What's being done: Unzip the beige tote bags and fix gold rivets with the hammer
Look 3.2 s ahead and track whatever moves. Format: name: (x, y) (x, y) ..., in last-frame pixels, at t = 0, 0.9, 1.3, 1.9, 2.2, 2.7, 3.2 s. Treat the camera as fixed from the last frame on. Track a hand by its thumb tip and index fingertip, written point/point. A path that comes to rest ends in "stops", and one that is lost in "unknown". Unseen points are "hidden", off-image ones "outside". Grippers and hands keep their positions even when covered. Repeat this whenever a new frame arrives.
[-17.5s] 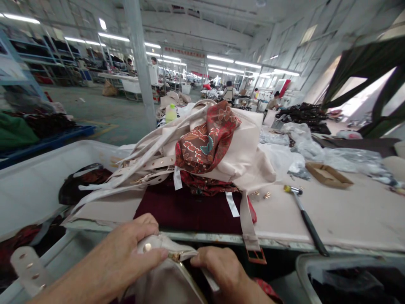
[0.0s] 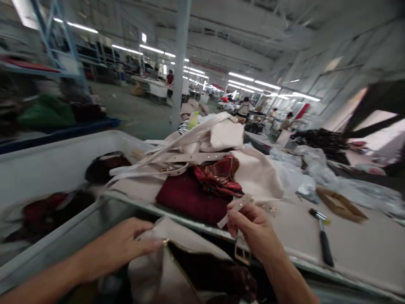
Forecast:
beige tote bag with red floral lining: hidden (146, 282) (149, 279) (149, 278) (154, 269) (173, 261) (192, 227)
gold zipper slider with beige pull tab: (233, 211) (173, 254) (174, 253) (170, 254) (186, 254) (200, 262) hidden
right hand: (229, 211)/(225, 210) (178, 257)/(165, 263) (181, 258)/(166, 264) (180, 256)/(164, 265) (204, 259)/(192, 267) (202, 298)/(204, 245) (214, 218)/(212, 221)

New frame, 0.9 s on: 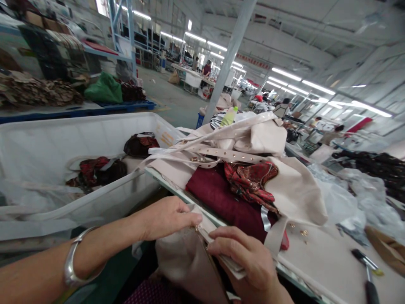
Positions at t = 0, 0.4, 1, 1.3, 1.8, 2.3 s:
beige tote bag with red floral lining: (187, 262) (189, 259) (188, 258) (194, 252) (205, 250) (229, 224)
gold zipper slider with beige pull tab: (215, 247) (217, 246) (217, 246) (223, 250) (229, 261) hidden
left hand: (203, 221)/(182, 231) (200, 225)/(187, 235) (202, 225)/(182, 235) (195, 216)/(181, 225) (193, 213)/(175, 221) (249, 234)/(256, 210)
right hand: (219, 251)/(209, 253) (224, 254)/(209, 254) (229, 254)/(210, 255) (243, 263)/(230, 265) (230, 297)/(234, 246) (248, 222)/(246, 224)

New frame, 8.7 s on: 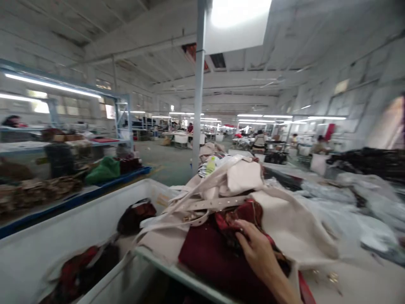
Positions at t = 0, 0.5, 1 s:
right hand: (242, 232)/(236, 222) (278, 214)/(274, 208) (288, 234)/(282, 228)

